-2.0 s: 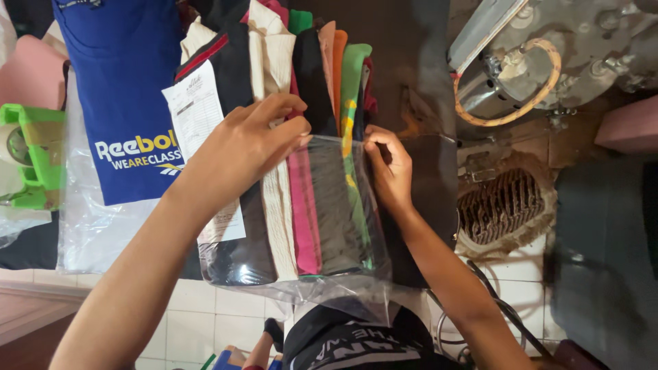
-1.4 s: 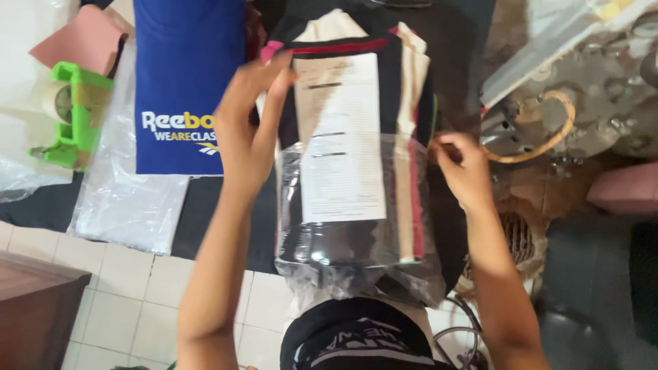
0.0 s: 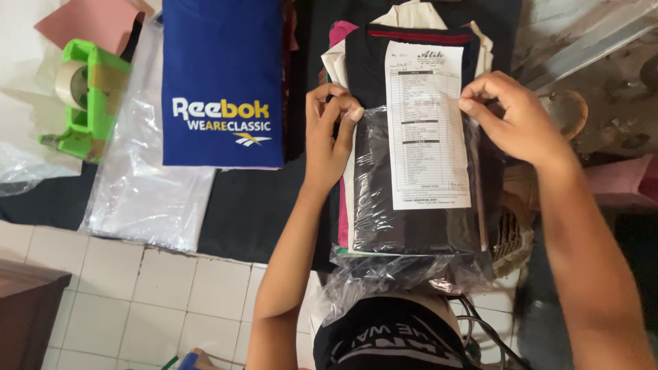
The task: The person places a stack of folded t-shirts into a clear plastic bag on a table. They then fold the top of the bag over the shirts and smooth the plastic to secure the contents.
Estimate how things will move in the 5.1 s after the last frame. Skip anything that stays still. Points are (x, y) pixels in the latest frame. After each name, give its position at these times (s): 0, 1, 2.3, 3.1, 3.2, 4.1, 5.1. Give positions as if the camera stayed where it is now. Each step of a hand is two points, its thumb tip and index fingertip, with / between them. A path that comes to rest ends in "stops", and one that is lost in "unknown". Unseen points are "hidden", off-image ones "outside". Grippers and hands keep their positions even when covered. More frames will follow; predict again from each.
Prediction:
clear plastic bag: (411, 200) (430, 211) (440, 197) (424, 194) (420, 196) (433, 192) (425, 204)
left hand: (355, 104)/(357, 104) (362, 168)/(364, 163) (358, 127)/(360, 128) (362, 116)/(367, 99) (383, 114)/(388, 98) (395, 88)/(394, 82) (491, 143)/(509, 116)
right hand: (461, 104)/(465, 99) (375, 157)/(380, 140) (400, 105)/(388, 94) (522, 98)/(518, 90) (495, 122)/(490, 111) (496, 97)/(494, 101) (484, 159)/(490, 144)

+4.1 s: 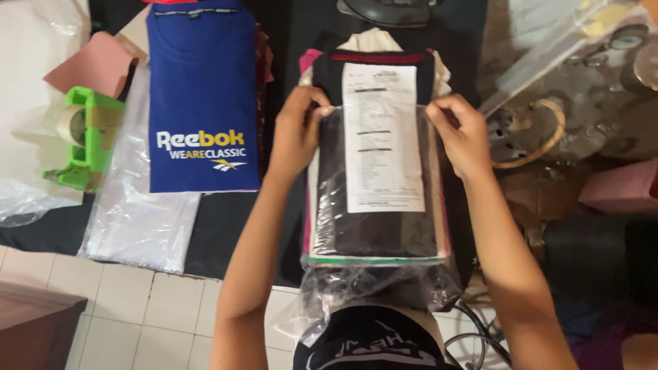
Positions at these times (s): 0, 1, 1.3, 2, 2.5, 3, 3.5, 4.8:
clear plastic bag: (378, 200) (368, 211) (370, 213) (368, 209) (368, 205) (365, 203) (362, 202) (375, 207)
left hand: (328, 109)/(324, 104) (412, 151)/(426, 125) (413, 149)/(412, 130) (422, 130)/(419, 120) (424, 133)/(417, 118) (404, 127)/(413, 117) (407, 120)/(420, 112) (307, 155)/(303, 137)
right hand: (427, 108)/(428, 112) (432, 166)/(436, 151) (427, 169)/(428, 152) (420, 165)/(425, 151) (424, 159)/(422, 156) (424, 138)/(423, 138) (418, 144)/(420, 144) (426, 109)/(431, 103)

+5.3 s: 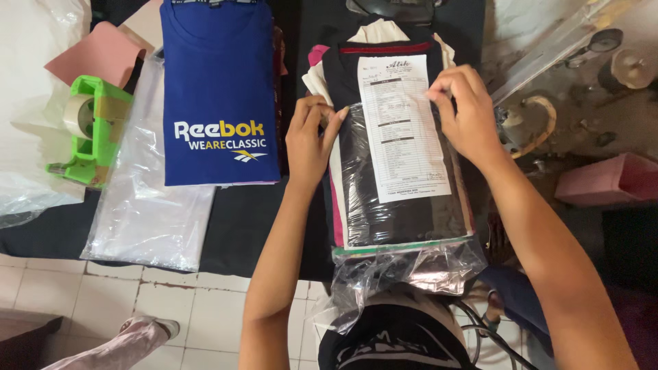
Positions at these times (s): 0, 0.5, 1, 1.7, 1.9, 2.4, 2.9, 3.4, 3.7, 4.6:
clear plastic bag: (401, 195) (395, 198) (389, 198) (406, 203) (405, 205) (417, 191) (427, 186) (398, 189) (400, 182) (410, 192)
left hand: (344, 111)/(332, 115) (305, 166)/(301, 154) (318, 165)/(323, 159) (333, 161)/(334, 157) (331, 156)/(332, 154) (338, 135)/(341, 133) (348, 116)/(349, 115) (321, 125)/(319, 117) (354, 108)/(357, 94) (364, 88)/(360, 88)
right hand: (429, 90)/(438, 91) (370, 104)/(368, 93) (330, 145)/(327, 136) (338, 148)/(343, 131) (341, 149)/(347, 140) (369, 114)/(360, 100) (375, 87)/(382, 83) (428, 61)/(424, 53) (463, 103)/(461, 88) (512, 89)/(499, 90)

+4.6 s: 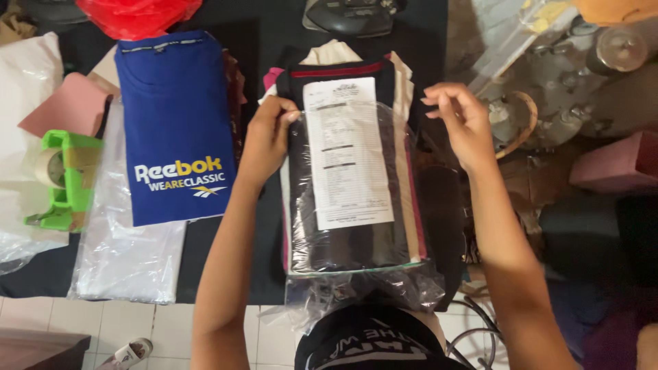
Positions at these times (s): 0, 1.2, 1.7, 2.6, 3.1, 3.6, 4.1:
stack of folded shirts with receipt: (347, 164) (347, 164) (347, 164) (349, 164) (327, 186) (334, 185) (351, 204)
clear plastic bag: (352, 206) (354, 195) (362, 192) (327, 188) (300, 216) (301, 217) (297, 188)
left hand: (295, 111)/(292, 111) (272, 114)/(273, 119) (263, 142)/(261, 130) (294, 128)/(302, 123) (383, 257)/(344, 232) (363, 240)/(381, 219) (313, 256)/(320, 250)
right hand: (439, 97)/(429, 99) (412, 122)/(411, 121) (421, 109)/(417, 98) (415, 206)/(419, 198) (314, 99)/(301, 87) (271, 153)/(276, 144) (332, 133)/(347, 131)

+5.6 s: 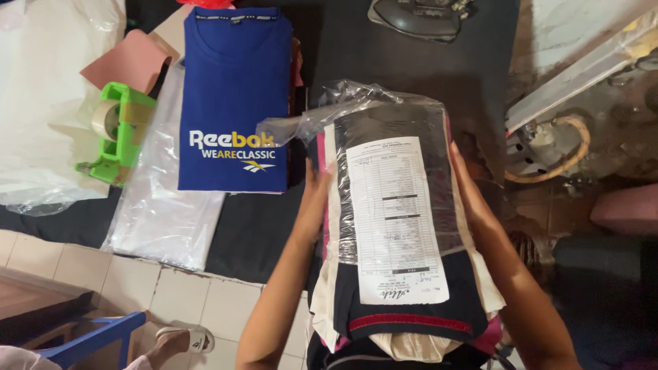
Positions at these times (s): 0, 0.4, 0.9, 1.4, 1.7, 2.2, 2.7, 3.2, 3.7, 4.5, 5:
stack of folded shirts with receipt: (396, 224) (395, 217) (398, 218) (398, 218) (396, 215) (395, 210) (400, 215) (394, 208) (401, 201) (389, 172) (394, 174)
clear plastic bag: (389, 175) (387, 155) (391, 166) (391, 169) (391, 175) (388, 173) (395, 180) (389, 173) (393, 158) (384, 136) (388, 132)
left hand: (318, 163)/(324, 158) (334, 204)/(309, 179) (346, 186)/(311, 159) (328, 159)/(309, 148) (333, 197)/(318, 176) (330, 162)/(312, 158) (351, 196)/(319, 169) (340, 170)/(313, 147) (345, 187)/(316, 165) (338, 200)/(305, 160) (339, 217)/(350, 199)
right hand: (462, 154)/(441, 146) (470, 194)/(450, 183) (456, 183)/(457, 151) (458, 152)/(454, 130) (462, 184)/(457, 159) (453, 146)/(455, 123) (473, 185)/(449, 178) (451, 149)/(456, 123) (459, 177)/(451, 153) (454, 202)/(454, 168) (453, 218)/(456, 203)

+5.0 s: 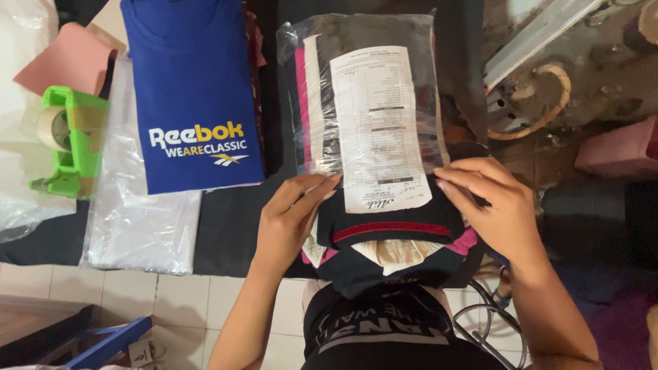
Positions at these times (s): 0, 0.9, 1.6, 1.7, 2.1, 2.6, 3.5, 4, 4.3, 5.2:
stack of folded shirts with receipt: (375, 144) (372, 153) (368, 153) (364, 154) (354, 155) (335, 157) (349, 165) (369, 166) (382, 155) (379, 143)
clear plastic bag: (365, 101) (361, 112) (361, 117) (357, 118) (351, 126) (327, 133) (340, 138) (357, 135) (373, 120) (377, 115)
left hand: (324, 196)/(333, 177) (345, 216)/(331, 205) (355, 219)/(358, 215) (361, 232)/(363, 227) (283, 211)/(277, 193) (286, 204)/(284, 193) (297, 223)/(302, 210) (365, 241)/(365, 227) (420, 225)/(419, 198) (431, 209)/(438, 192)
right hand: (441, 184)/(442, 168) (432, 209)/(437, 197) (429, 203)/(430, 198) (429, 207)/(431, 201) (415, 224)/(409, 206) (300, 222)/(303, 211) (309, 242)/(302, 227) (480, 186)/(478, 179) (462, 186)/(458, 170) (448, 195)/(452, 187)

